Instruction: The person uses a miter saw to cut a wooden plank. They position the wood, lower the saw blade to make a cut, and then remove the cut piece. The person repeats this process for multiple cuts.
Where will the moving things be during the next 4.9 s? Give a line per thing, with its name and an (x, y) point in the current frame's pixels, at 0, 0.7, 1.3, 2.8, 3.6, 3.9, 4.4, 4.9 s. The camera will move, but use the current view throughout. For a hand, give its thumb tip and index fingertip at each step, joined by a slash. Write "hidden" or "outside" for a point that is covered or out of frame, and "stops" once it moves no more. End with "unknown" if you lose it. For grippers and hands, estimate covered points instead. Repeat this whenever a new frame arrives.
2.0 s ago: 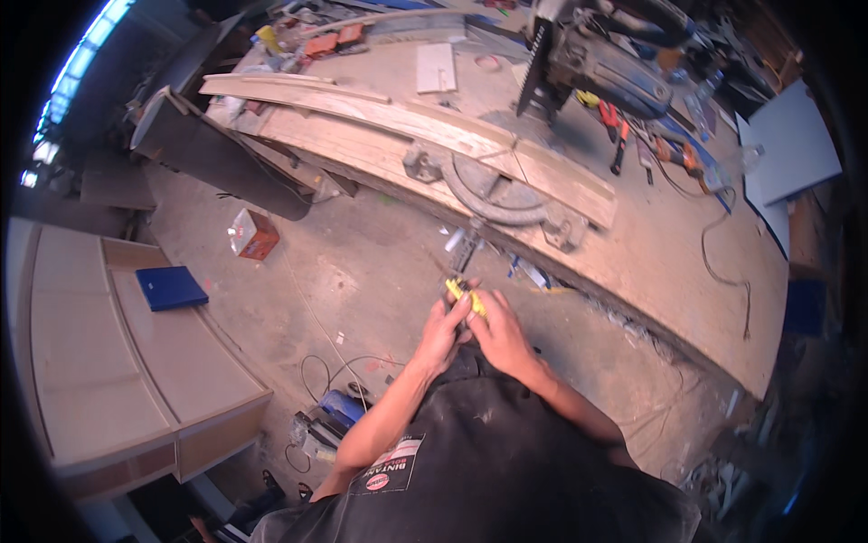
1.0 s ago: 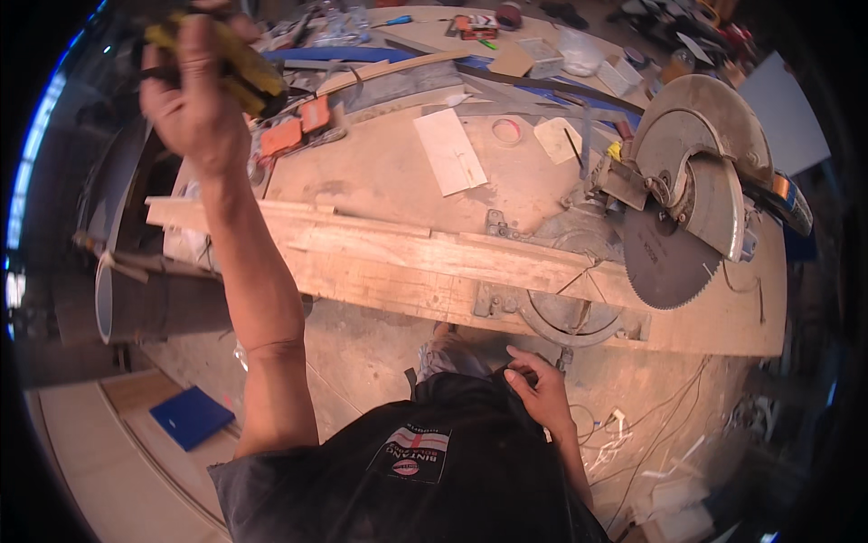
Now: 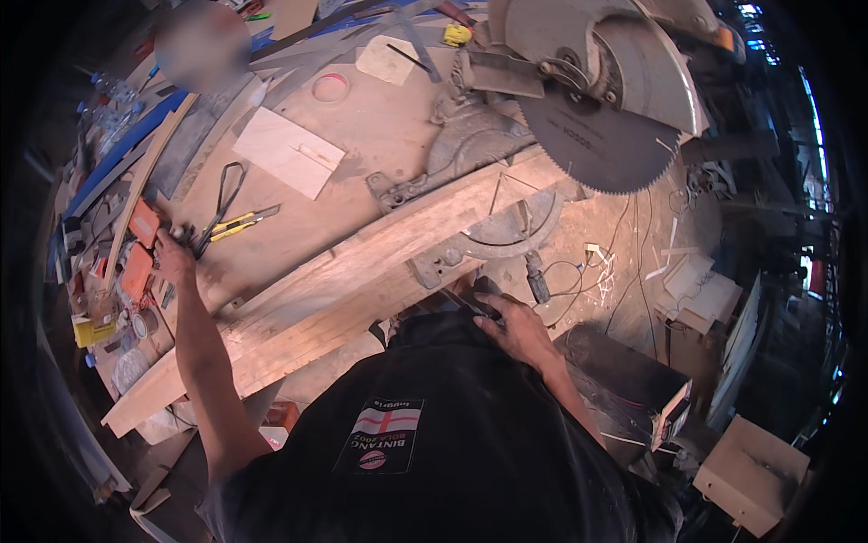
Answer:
screwdriver with patterned handle: hidden (94, 296) (424, 289) (492, 292) (291, 248) (295, 242) (302, 238) (308, 235)
blue and grey miter saw: (576, 88) (576, 88) (576, 88) (576, 88) (520, 89) (521, 89) (523, 86) (545, 92)
left hand: (179, 242)/(163, 233) (114, 240)/(104, 240) (423, 282)/(413, 275) (510, 302)/(489, 289) (315, 247)/(295, 237) (325, 245)/(305, 245) (325, 245)/(301, 248) (331, 243)/(307, 247)
right hand: (480, 321)/(482, 298) (483, 316)/(482, 293) (512, 304)/(502, 283) (509, 269)/(495, 276) (526, 252)/(504, 271) (526, 247)/(511, 272) (514, 252)/(501, 275) (487, 260)/(468, 280)

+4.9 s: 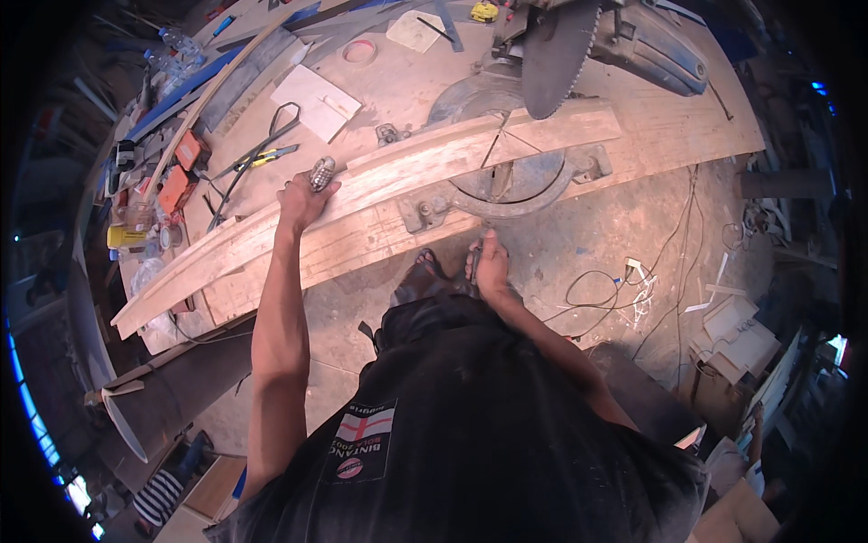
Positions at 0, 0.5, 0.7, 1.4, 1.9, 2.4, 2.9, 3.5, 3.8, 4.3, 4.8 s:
screwdriver with patterned handle: (321, 175) (323, 176) (322, 172) (500, 232) (508, 215) (536, 147) (559, 149) (558, 155) (575, 158) (585, 151) (548, 136)
blue and grey miter saw: (556, 57) (572, 56) (577, 52) (577, 43) (594, 39) (603, 37) (597, 31) (598, 36) (594, 37) (600, 41) (600, 41)
left hand: (340, 184)/(320, 186) (342, 184)/(323, 184) (341, 184)/(322, 181) (512, 258)/(486, 191) (462, 251)/(446, 231) (467, 248)/(458, 231) (469, 247)/(459, 231) (468, 248)/(457, 233) (469, 249)/(459, 234) (485, 218)/(482, 193) (489, 174)/(472, 153)
right hand: (492, 229)/(472, 249) (467, 222)/(445, 237) (466, 220)/(442, 232) (489, 242)/(495, 223) (513, 241)/(509, 224) (507, 152)/(522, 138) (530, 145)/(547, 131) (524, 148)/(545, 133) (534, 148)/(556, 133) (558, 147)/(570, 137) (531, 146)/(538, 139)

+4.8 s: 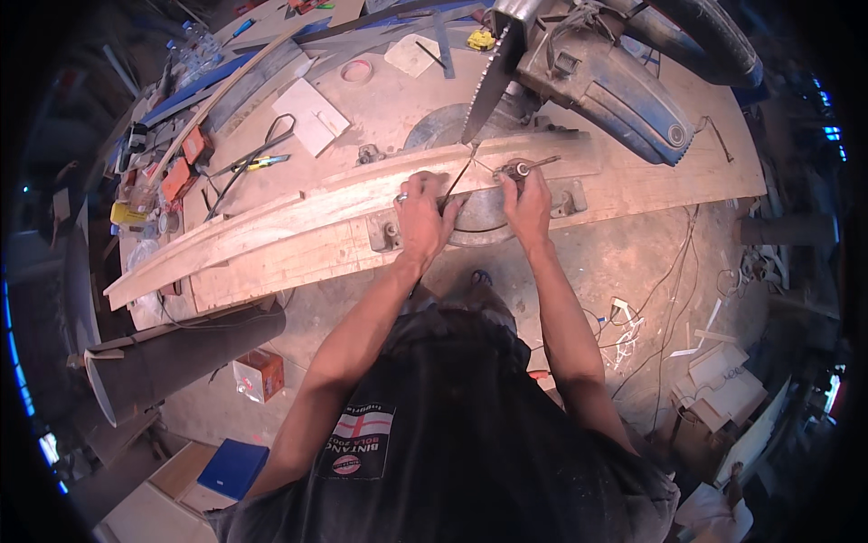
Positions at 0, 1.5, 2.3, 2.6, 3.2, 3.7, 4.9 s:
screwdriver with patterned handle: (522, 168) (511, 171) (517, 172) (529, 162) (525, 172) (480, 173) (489, 172)
left hand: (459, 202)/(445, 180) (452, 178)/(383, 230) (448, 183)/(381, 227) (478, 210)/(416, 204) (545, 211)/(514, 177) (547, 213)/(523, 182) (541, 209)/(521, 176)
right hand: (503, 177)/(513, 170) (497, 180)/(501, 167) (500, 175)/(504, 166) (512, 174)/(517, 163) (513, 177)/(512, 160) (473, 181)/(470, 167) (481, 177)/(480, 164)

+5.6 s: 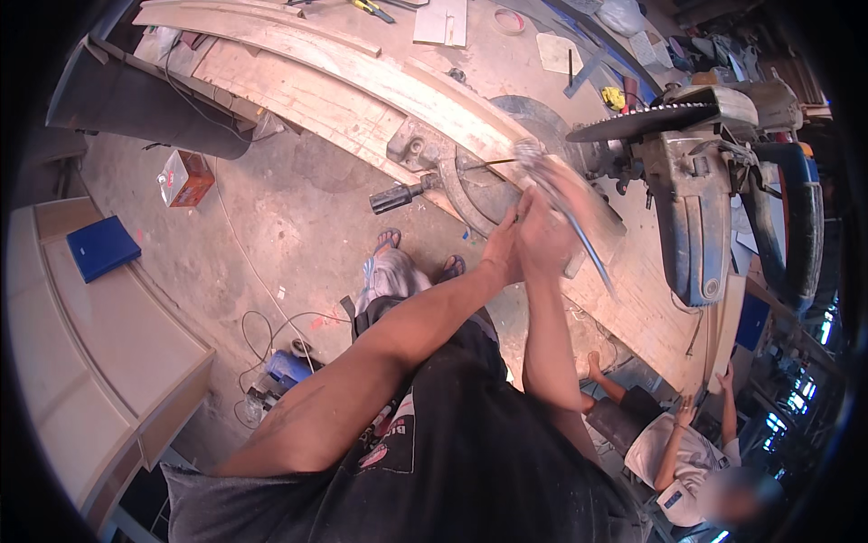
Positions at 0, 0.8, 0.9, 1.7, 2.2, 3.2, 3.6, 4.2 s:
screwdriver with patterned handle: (556, 197) (618, 312) (617, 315) (610, 236) stops
small triangular wood offcut: hidden hidden hidden hidden (487, 164) (499, 173) (410, 162) (467, 249)
left hand: (528, 259)/(539, 213) (502, 206)/(510, 171) (490, 191)/(506, 165) (481, 169)/(499, 150) (489, 180)/(470, 170) (486, 167)/(488, 187) (398, 157)/(404, 178) (454, 255)/(455, 256)
right hand: (518, 184)/(528, 170) (624, 307)/(621, 302) (624, 309)/(619, 306) (604, 272)/(610, 273) (540, 234)/(551, 224) (499, 202)/(516, 183) (460, 218)/(472, 190) (468, 248)/(460, 247)

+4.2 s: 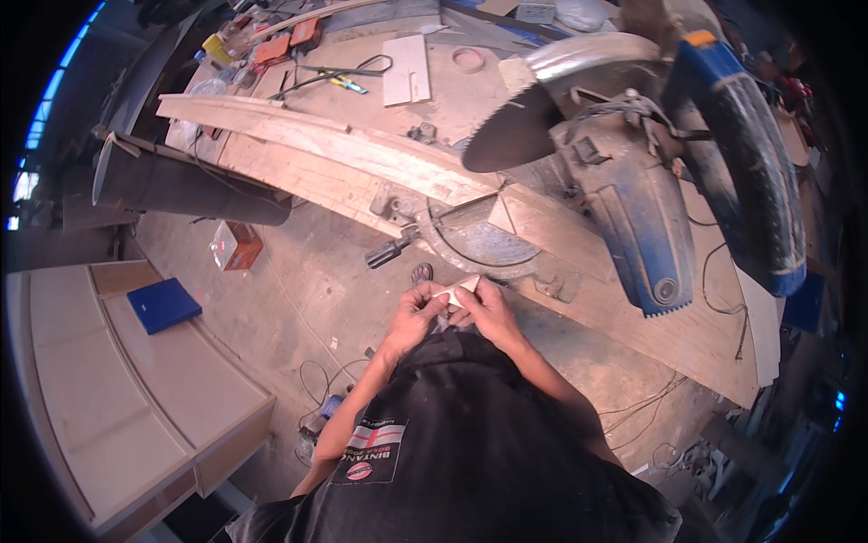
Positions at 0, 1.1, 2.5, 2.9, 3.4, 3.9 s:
small triangular wood offcut: (461, 289) (506, 324) (537, 351) (552, 371) (566, 390) (565, 382)
left hand: (447, 297)/(450, 297) (506, 215)/(506, 221) (495, 192)/(495, 192) (486, 185)/(489, 186) (479, 181)/(482, 183) (470, 205)/(474, 212)
right hand: (458, 288)/(454, 289) (491, 310)/(491, 302) (536, 353)/(532, 343) (559, 375)/(554, 366) (572, 395)/(572, 385) (569, 385)/(569, 377)

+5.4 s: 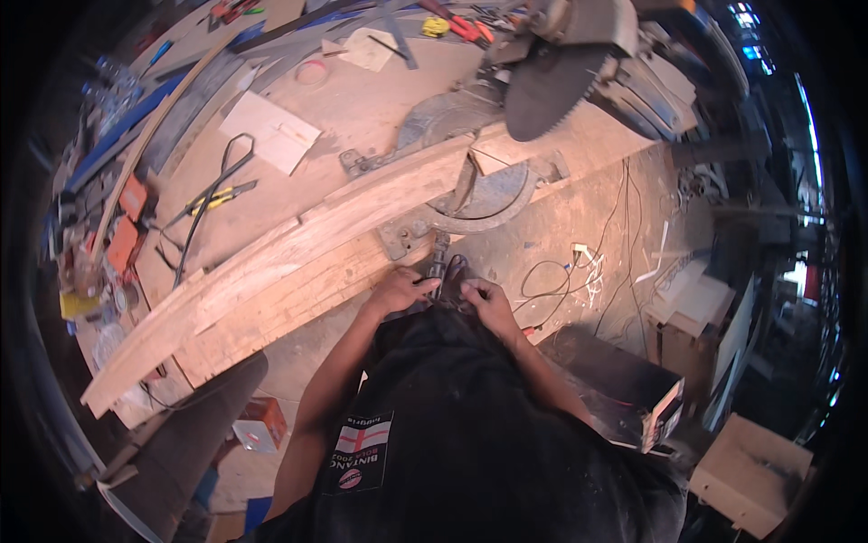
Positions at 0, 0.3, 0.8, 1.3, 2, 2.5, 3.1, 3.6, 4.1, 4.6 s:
blue and grey miter saw: (563, 79) (565, 80) (556, 62) (566, 66) (561, 73) (565, 85) (544, 93) (535, 96) (525, 101) (525, 108)
left hand: (440, 285)/(425, 289) (437, 186)/(420, 173) (407, 107)/(376, 97) (338, 49)/(343, 36) (292, 122)/(282, 130) (328, 164)/(310, 142) (434, 194)/(408, 142) (436, 191)/(410, 142) (431, 188)/(406, 142) (427, 190)/(396, 143)
right hand: (460, 283)/(455, 291) (431, 238)/(415, 257) (424, 246)/(407, 259) (447, 254)/(427, 266) (445, 252)/(425, 262) (446, 241)/(423, 257) (433, 238)/(413, 255) (454, 242)/(441, 265) (484, 240)/(479, 265) (492, 236)/(489, 260)

